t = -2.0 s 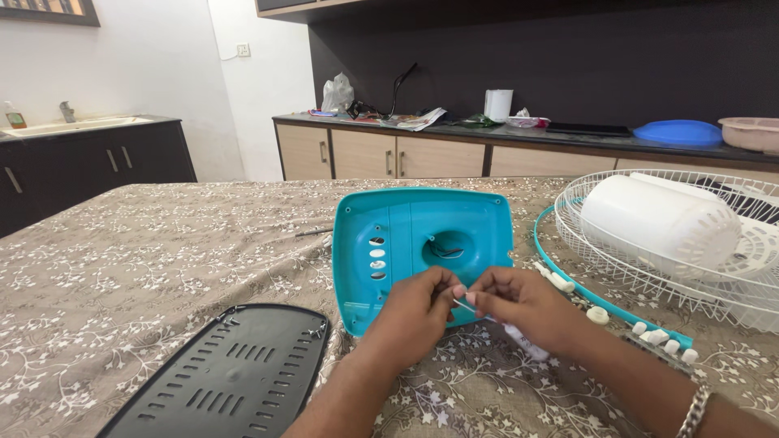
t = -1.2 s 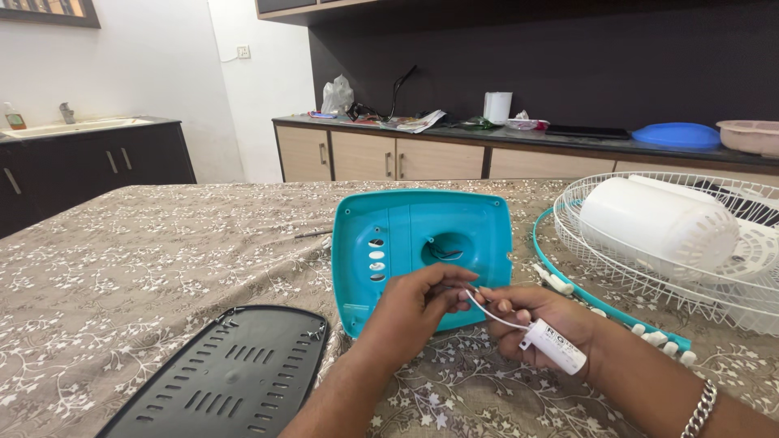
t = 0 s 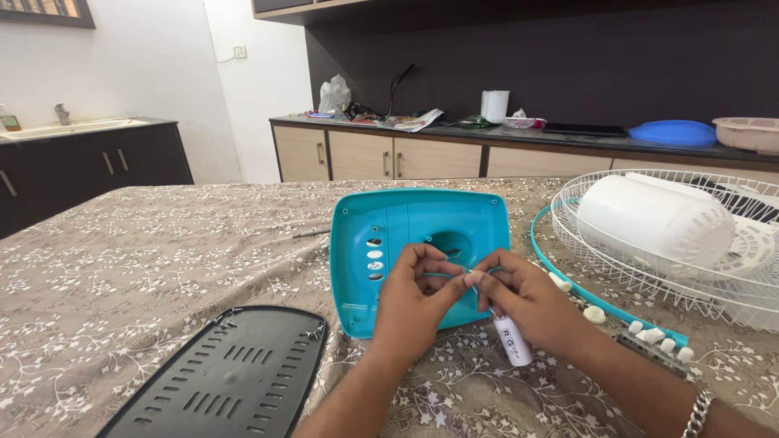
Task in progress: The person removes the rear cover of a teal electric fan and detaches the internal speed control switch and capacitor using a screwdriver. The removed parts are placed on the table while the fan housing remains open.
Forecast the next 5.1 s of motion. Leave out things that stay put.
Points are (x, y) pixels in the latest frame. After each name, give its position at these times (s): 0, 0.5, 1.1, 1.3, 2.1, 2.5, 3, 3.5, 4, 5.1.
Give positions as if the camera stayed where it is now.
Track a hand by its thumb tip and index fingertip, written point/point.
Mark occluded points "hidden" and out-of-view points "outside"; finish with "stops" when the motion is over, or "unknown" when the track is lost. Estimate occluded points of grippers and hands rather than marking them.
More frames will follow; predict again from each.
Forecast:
white cylindrical capacitor with wires: (512, 339) (516, 324) (525, 329) (527, 321) (549, 329) (533, 342) (546, 327) (517, 298) (542, 331) (544, 333)
left hand: (469, 278)/(447, 259) (468, 277)/(458, 263) (486, 311)/(478, 286) (498, 317)/(481, 292) (469, 298)/(470, 281) (461, 284)/(457, 282) (463, 291)/(466, 269) (458, 280)/(455, 278) (460, 287)/(459, 268) (462, 293)/(463, 282)
right hand: (479, 280)/(475, 286) (507, 252)/(493, 253) (505, 249)/(493, 259) (521, 242)/(507, 245) (493, 280)/(490, 293) (475, 287)/(473, 296) (490, 272)/(483, 287) (476, 292)/(476, 287) (484, 281)/(480, 296) (485, 284)/(479, 299)

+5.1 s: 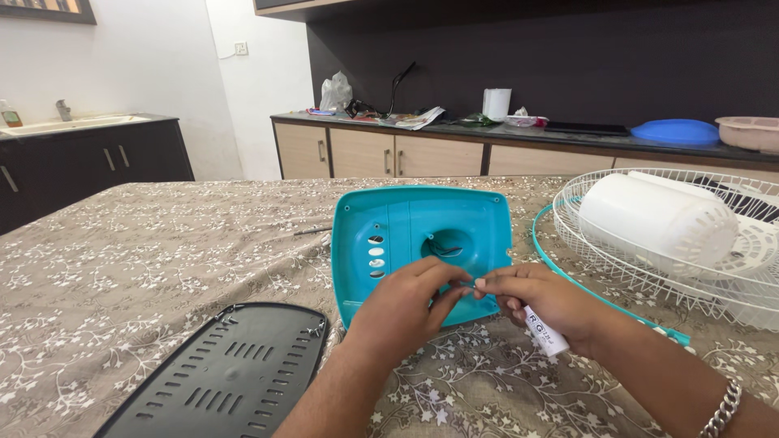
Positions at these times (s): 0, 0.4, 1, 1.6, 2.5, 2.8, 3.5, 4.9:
white cylindrical capacitor with wires: (545, 332) (515, 301) (540, 333) (540, 339) (541, 337) (545, 335) (543, 336) hidden
left hand: (463, 292)/(464, 281) (458, 288)/(455, 286) (459, 288)/(461, 281) (458, 290)/(456, 272) (460, 295)/(461, 269) (463, 292)/(463, 284) (461, 296)/(464, 278) (460, 298)/(453, 295)
right hand: (486, 284)/(479, 299) (474, 298)/(472, 289) (485, 284)/(475, 299) (476, 287)/(470, 296) (481, 283)/(473, 295) (483, 284)/(476, 303) (484, 287)/(475, 303) (476, 302)/(473, 291)

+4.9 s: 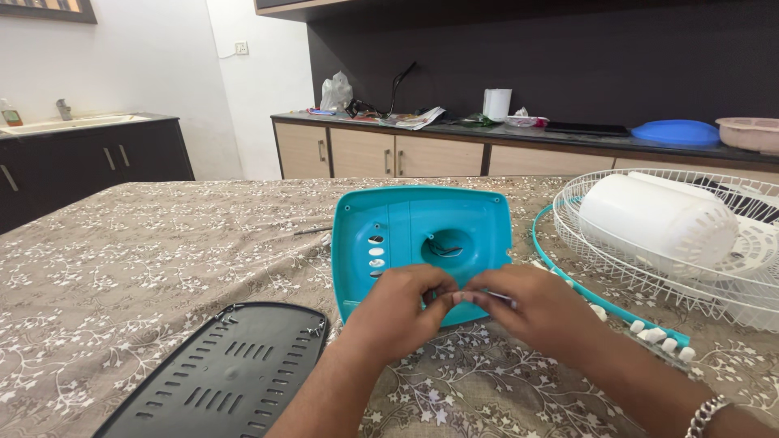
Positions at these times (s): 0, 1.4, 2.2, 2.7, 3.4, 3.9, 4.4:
white cylindrical capacitor with wires: hidden (539, 340) (542, 342) (516, 306) (517, 303) (537, 345) hidden
left hand: (459, 300)/(452, 296) (461, 304)/(459, 277) (458, 303)/(462, 272) (458, 293)/(454, 292) (459, 291)/(458, 289) (462, 303)/(465, 284) (458, 298)/(455, 298)
right hand: (476, 304)/(472, 292) (480, 287)/(476, 305) (481, 290)/(474, 305) (475, 302)/(473, 293) (477, 299)/(473, 294) (477, 291)/(481, 314) (473, 304)/(471, 297)

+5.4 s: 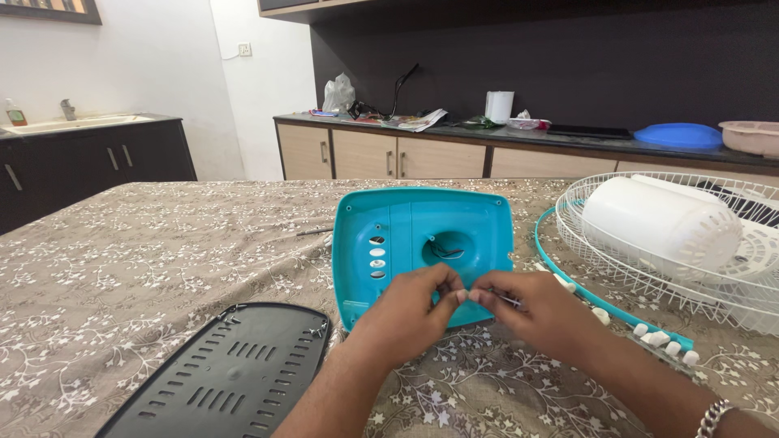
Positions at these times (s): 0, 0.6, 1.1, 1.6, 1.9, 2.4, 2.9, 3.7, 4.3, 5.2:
white cylindrical capacitor with wires: hidden (543, 344) (531, 330) (517, 324) (516, 310) (496, 362) (495, 354) (521, 349) (532, 356) (537, 355)
left hand: (464, 298)/(459, 292) (464, 303)/(462, 295) (459, 304)/(456, 265) (496, 320)/(501, 304) (471, 311)/(472, 305) (459, 291)/(478, 272) (456, 281)/(454, 245) (456, 287)/(456, 289) (457, 298)/(463, 287) (460, 300)/(464, 290)
right hand: (480, 300)/(476, 296) (483, 289)/(478, 310) (496, 270)/(482, 273) (520, 241)/(503, 258) (550, 237)/(525, 249) (499, 267)/(479, 272) (479, 284)/(471, 290) (474, 289)/(473, 306) (480, 293)/(476, 305) (483, 291)/(486, 308)

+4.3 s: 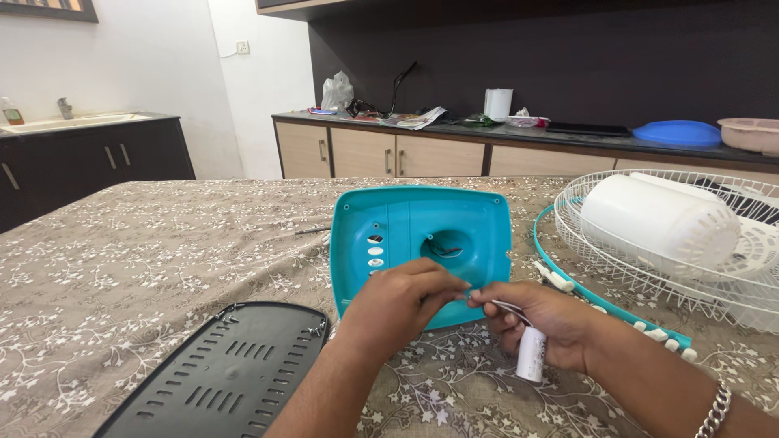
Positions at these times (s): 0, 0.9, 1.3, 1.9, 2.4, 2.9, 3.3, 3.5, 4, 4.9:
white cylindrical capacitor with wires: (532, 354) (537, 353) (540, 351) (546, 348) (536, 338) (535, 342) hidden hidden hidden (519, 346)
left hand: (457, 296)/(463, 285) (460, 298)/(464, 288) (459, 290)/(456, 291) (463, 302)/(465, 293) (463, 294)/(458, 285) (459, 297)/(459, 292) (456, 288)/(452, 293) (456, 288)/(449, 295) (458, 275)/(444, 288) (449, 259)/(442, 295)
right hand: (480, 291)/(476, 303) (483, 289)/(486, 306) (476, 301)/(476, 292) (485, 288)/(489, 306) (480, 292)/(473, 297) (481, 295)/(472, 306) (475, 300)/(469, 287) (475, 296)/(466, 290) (476, 295)/(467, 286) (467, 298)/(464, 300)

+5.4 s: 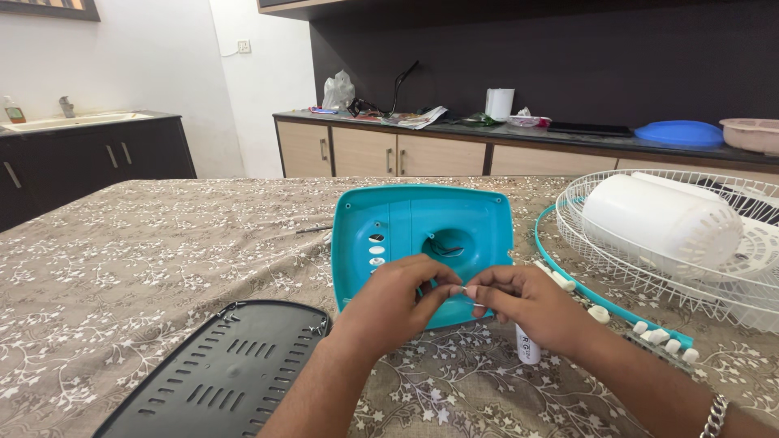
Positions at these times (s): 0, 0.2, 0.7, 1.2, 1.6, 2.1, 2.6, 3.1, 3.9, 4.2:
white cylindrical capacitor with wires: (527, 344) (529, 343) (534, 340) (530, 347) (527, 381) stops
teal fan base housing: (421, 254) (421, 254) (421, 254) (421, 254) (429, 258) (451, 268) (436, 267) (431, 269) (430, 263) (427, 259)
left hand: (453, 292)/(453, 285) (454, 285)/(451, 285) (450, 272)/(441, 259) (396, 230)/(374, 212) (338, 209)/(345, 215) (363, 246)/(347, 227) (346, 250)/(337, 235) (326, 244)/(329, 230) (383, 246)/(356, 219) (383, 243)/(359, 216)
right hand: (475, 294)/(465, 299) (473, 293)/(471, 289) (482, 280)/(479, 281) (476, 279)/(485, 282) (479, 287)/(488, 252) (513, 264)/(544, 231) (504, 274)/(518, 256) (502, 262)/(531, 246) (459, 266)/(441, 262) (449, 260)/(442, 258)

